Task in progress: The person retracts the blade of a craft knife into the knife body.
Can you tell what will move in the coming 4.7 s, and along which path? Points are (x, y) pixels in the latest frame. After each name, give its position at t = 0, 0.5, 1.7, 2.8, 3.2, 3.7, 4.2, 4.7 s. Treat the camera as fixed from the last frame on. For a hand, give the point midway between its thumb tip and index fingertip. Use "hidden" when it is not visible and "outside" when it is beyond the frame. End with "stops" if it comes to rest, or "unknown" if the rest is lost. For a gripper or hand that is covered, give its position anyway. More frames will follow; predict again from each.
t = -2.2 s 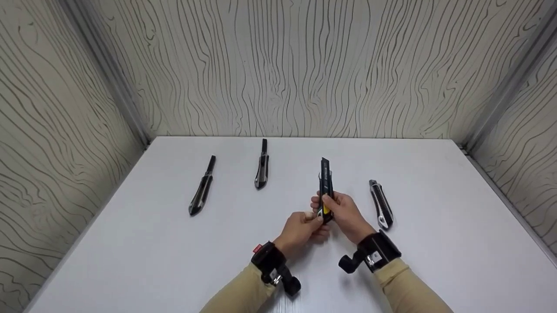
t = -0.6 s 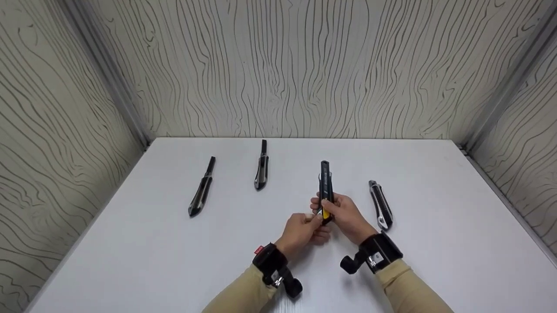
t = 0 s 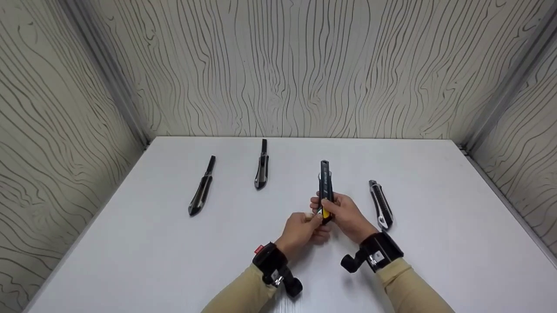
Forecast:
black craft knife with yellow slider: (326, 193) (327, 194) (359, 203) (359, 206) (359, 207) (352, 200) stops
left hand: (332, 228) (334, 228) (353, 232) (349, 232) (342, 230) (300, 204) (267, 184) (271, 186)
right hand: (326, 206) (327, 208) (359, 213) (363, 217) (364, 216) (346, 197) (302, 199) (298, 200)

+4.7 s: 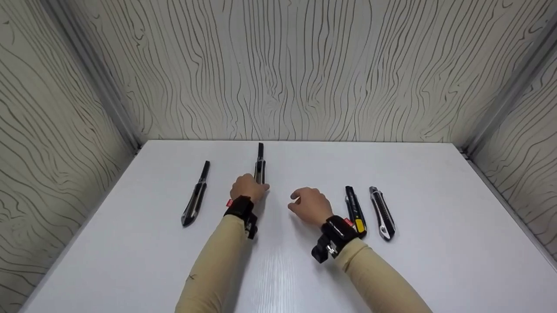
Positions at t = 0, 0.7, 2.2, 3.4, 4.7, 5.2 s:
silver and black craft knife: (260, 172) (261, 175) (312, 198) (322, 206) stops
left hand: (268, 193) (266, 198) (316, 229) (328, 238) stops
right hand: (297, 209) (301, 209) (319, 201) (326, 201) stops

